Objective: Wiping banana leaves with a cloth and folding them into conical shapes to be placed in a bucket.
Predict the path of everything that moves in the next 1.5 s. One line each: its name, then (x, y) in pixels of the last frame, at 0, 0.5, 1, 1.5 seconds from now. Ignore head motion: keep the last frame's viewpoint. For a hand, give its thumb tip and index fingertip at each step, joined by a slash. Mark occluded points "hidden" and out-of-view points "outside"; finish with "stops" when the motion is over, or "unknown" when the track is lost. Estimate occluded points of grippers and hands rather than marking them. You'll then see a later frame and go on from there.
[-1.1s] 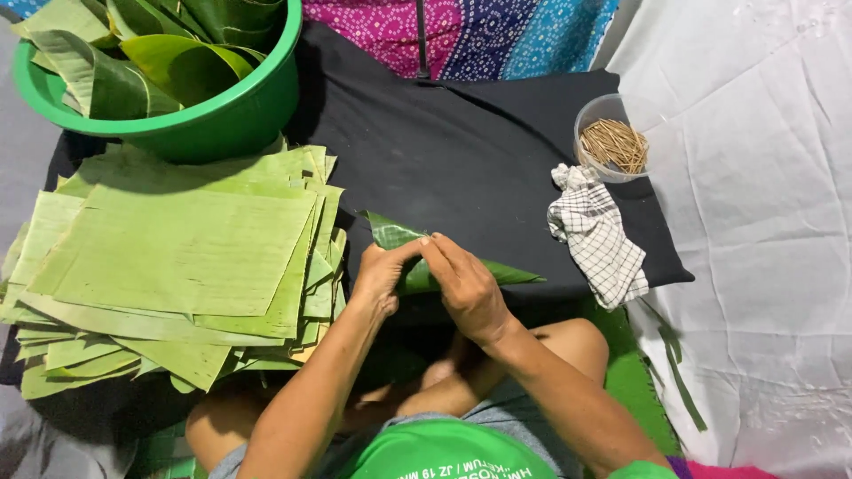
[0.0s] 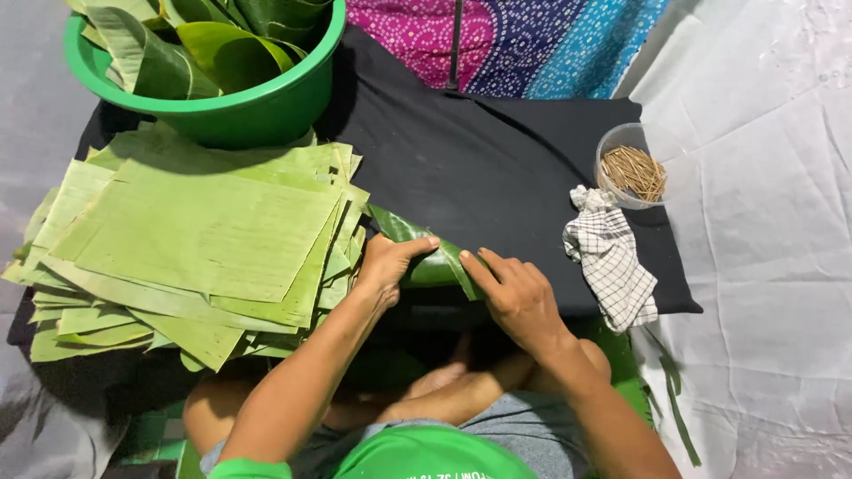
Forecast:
dark green banana leaf cone: (429, 261) (445, 246) (441, 257) (445, 263)
left hand: (451, 240)/(421, 239) (448, 287)/(448, 263) (438, 265)/(440, 261) (451, 252)/(448, 257)
right hand: (482, 277)/(462, 251) (495, 283)/(491, 251) (494, 276)/(480, 250) (489, 269)/(492, 242)

